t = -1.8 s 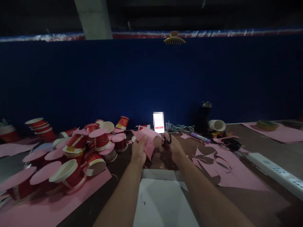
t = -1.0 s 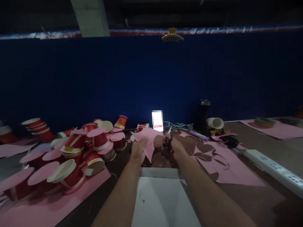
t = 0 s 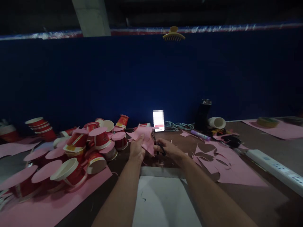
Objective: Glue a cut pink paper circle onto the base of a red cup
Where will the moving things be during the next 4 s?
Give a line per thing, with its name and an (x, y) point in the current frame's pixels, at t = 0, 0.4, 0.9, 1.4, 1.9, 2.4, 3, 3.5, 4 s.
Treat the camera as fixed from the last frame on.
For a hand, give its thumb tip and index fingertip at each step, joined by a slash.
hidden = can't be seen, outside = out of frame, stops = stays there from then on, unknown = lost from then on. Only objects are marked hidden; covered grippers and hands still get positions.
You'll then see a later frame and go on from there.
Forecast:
left hand: (145, 133)/(143, 130) (148, 134)/(144, 135) (148, 135)/(144, 134) (148, 136)/(143, 136) stops

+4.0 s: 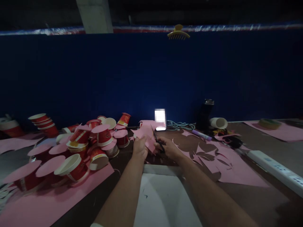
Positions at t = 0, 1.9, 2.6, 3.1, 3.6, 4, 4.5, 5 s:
black-handled scissors: (158, 141) hidden (162, 141) stops
left hand: (149, 134)/(144, 135) (148, 134)/(144, 133) (151, 136)/(149, 133) (151, 135)/(148, 133) (151, 136)/(148, 132) (151, 136)/(148, 132) (154, 138)/(152, 135) (153, 139)/(153, 137)

